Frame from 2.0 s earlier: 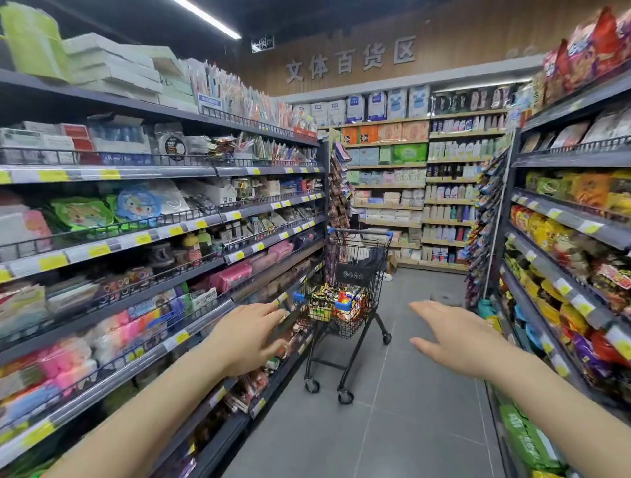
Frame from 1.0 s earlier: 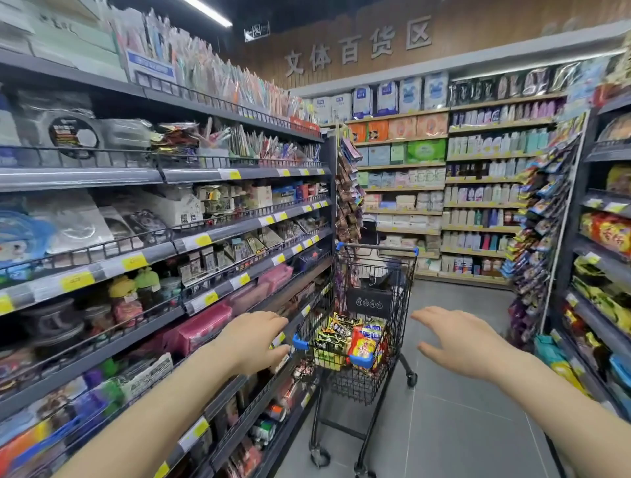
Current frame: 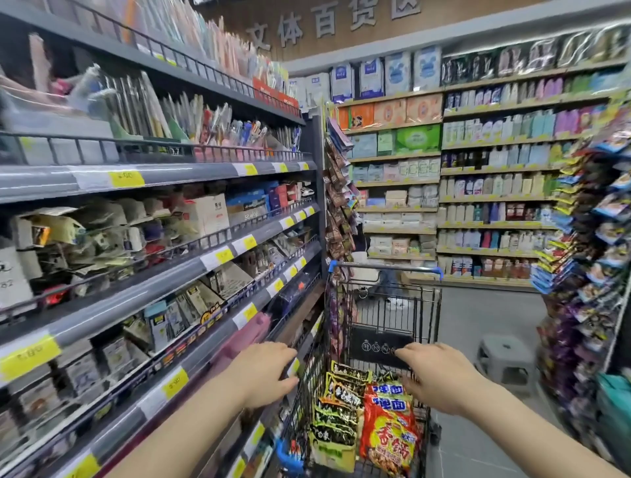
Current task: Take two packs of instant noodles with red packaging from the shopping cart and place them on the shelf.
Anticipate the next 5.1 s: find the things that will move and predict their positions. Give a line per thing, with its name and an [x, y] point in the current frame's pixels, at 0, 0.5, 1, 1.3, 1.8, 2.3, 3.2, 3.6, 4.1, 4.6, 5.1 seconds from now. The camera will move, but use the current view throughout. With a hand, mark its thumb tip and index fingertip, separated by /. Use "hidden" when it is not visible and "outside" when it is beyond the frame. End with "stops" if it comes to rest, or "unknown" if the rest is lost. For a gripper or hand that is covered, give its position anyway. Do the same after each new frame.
red instant noodle pack: [390, 440] [390, 440] [390, 440] [390, 440] [389, 438] [392, 445] [387, 415] [422, 386] [430, 388] [432, 389] [434, 365]
red instant noodle pack: hidden hidden [379, 408] [379, 408] [379, 408] [379, 408] [379, 408] [382, 414] [385, 435] [391, 428] [377, 369]
left hand: [302, 372]/[299, 349] [327, 327]/[327, 311] [330, 342]/[328, 335] [329, 362]/[327, 362] [324, 396]/[322, 397] [329, 390]/[324, 396] [334, 389]/[336, 390] [373, 415]/[373, 402] [378, 432]/[370, 421] [385, 424]/[381, 415] [369, 355]/[367, 347]
right hand: [395, 372]/[392, 349] [396, 331]/[395, 319] [382, 343]/[383, 331] [383, 377]/[388, 364] [395, 446]/[395, 449] [390, 449]/[404, 450] [391, 407]/[400, 409] [430, 381]/[433, 383] [440, 384]/[443, 385] [442, 386]/[446, 386] [446, 361]/[450, 363]

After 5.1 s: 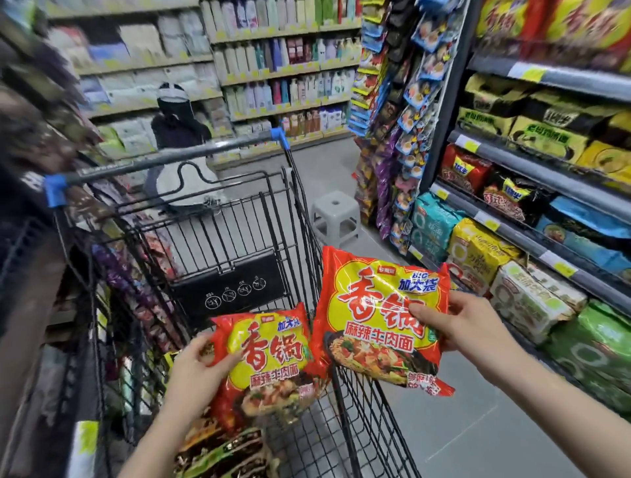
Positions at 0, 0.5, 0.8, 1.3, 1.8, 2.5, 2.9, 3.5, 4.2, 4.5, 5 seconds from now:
red instant noodle pack: [383, 319] outside hidden hidden hidden hidden hidden hidden hidden hidden hidden
red instant noodle pack: [266, 363] [374, 270] outside hidden hidden hidden hidden hidden hidden hidden hidden
left hand: [243, 356]/[230, 337] [322, 255]/[313, 230] outside unknown
right hand: [409, 305]/[413, 303] outside unknown

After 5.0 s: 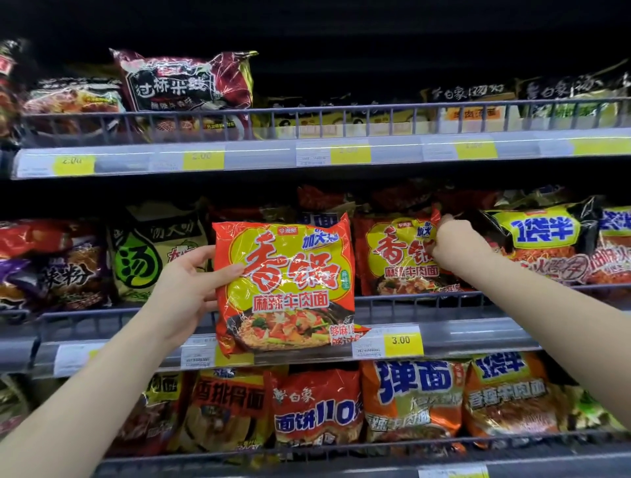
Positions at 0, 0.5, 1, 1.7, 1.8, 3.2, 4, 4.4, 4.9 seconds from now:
red instant noodle pack: [402, 256] [401, 256] [419, 265] [419, 265] hidden hidden hidden hidden hidden
red instant noodle pack: [286, 287] [291, 281] [312, 272] [381, 228] [398, 228] [408, 259] [410, 252] [410, 252] hidden
left hand: [246, 268]/[241, 249] [250, 262]/[245, 242] [271, 252]/[262, 235] [285, 274]/[285, 250] [287, 306]/[289, 269] [290, 335]/[295, 278] [230, 327]/[231, 273] [19, 227]/[52, 194] unknown
right hand: [434, 246]/[448, 227] [442, 264]/[428, 206] [368, 219]/[369, 237] [404, 225]/[412, 220] [419, 222]/[427, 214] [441, 258]/[451, 209] [270, 295]/[283, 262] [136, 229]/[183, 247] outside

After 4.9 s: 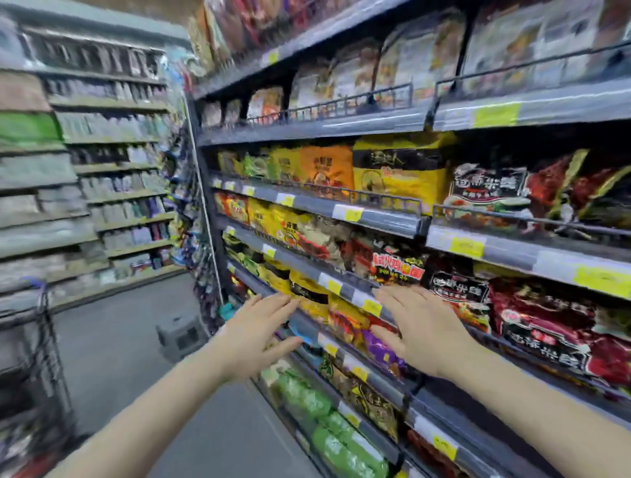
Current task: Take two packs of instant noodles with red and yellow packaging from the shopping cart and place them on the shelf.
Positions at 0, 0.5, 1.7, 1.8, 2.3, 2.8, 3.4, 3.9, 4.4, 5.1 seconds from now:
red and yellow noodle pack with blue lettering: hidden hidden outside outside outside outside outside outside outside [3, 368]
left hand: [301, 340]/[302, 294] outside outside outside outside outside outside outside outside outside
right hand: [374, 336]/[382, 306] [183, 321]/[185, 289] outside outside outside outside/[10, 462] outside/[23, 472] outside outside [3, 358]/[7, 355]

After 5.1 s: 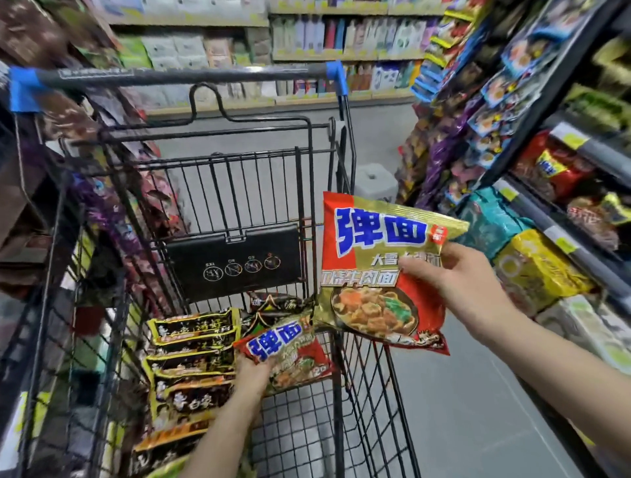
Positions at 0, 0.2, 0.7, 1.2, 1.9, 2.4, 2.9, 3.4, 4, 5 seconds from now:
red and yellow noodle pack with blue lettering: [385, 273] [391, 277] [396, 281] [402, 279] outside hidden hidden hidden hidden hidden
red and yellow noodle pack with blue lettering: [286, 355] [286, 352] [302, 355] [305, 353] [326, 222] hidden hidden hidden hidden hidden
left hand: [278, 361]/[264, 350] [280, 361]/[265, 351] [292, 363]/[278, 357] [293, 350]/[284, 337] [277, 209]/[268, 183] unknown
right hand: [398, 257]/[402, 251] [407, 266]/[408, 255] [411, 269]/[414, 260] [421, 265]/[423, 260] outside unknown

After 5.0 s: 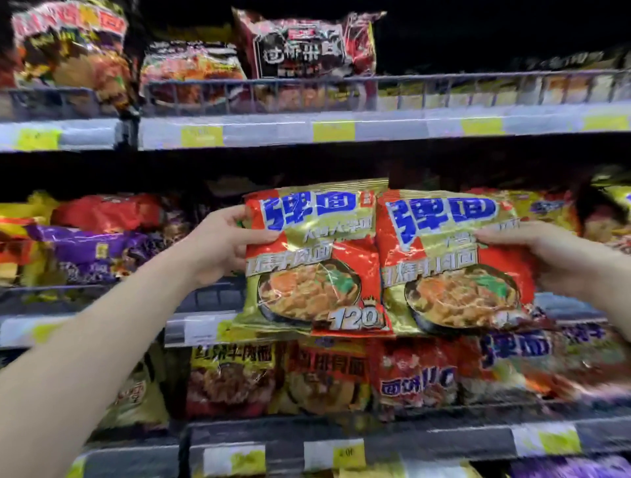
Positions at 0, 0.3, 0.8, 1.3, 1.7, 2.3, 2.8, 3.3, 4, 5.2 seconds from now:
red and yellow noodle pack with blue lettering: [456, 262] [457, 213] [419, 223] [406, 230] [407, 230] [409, 229] [405, 231] [419, 228] stops
red and yellow noodle pack with blue lettering: [313, 258] [303, 239] [296, 234] [295, 242] [295, 247] [297, 250] [294, 252] [301, 246] [326, 224] [335, 233]
left hand: [280, 240]/[282, 219] [271, 222]/[267, 207] [263, 215]/[260, 197] [268, 221]/[258, 205] [261, 229]/[258, 210] [264, 229]/[259, 211] [262, 232]/[257, 216] [268, 225]/[259, 211] [276, 284]/[258, 278] [275, 304]/[261, 260]
right hand: [487, 251]/[459, 256] [473, 197]/[471, 202] [417, 205]/[440, 197] [415, 219]/[431, 215] [417, 219]/[432, 225] [431, 233]/[425, 187] [429, 255]/[423, 188] [355, 196]/[342, 217] [344, 216]/[350, 216] [346, 227]/[370, 213]

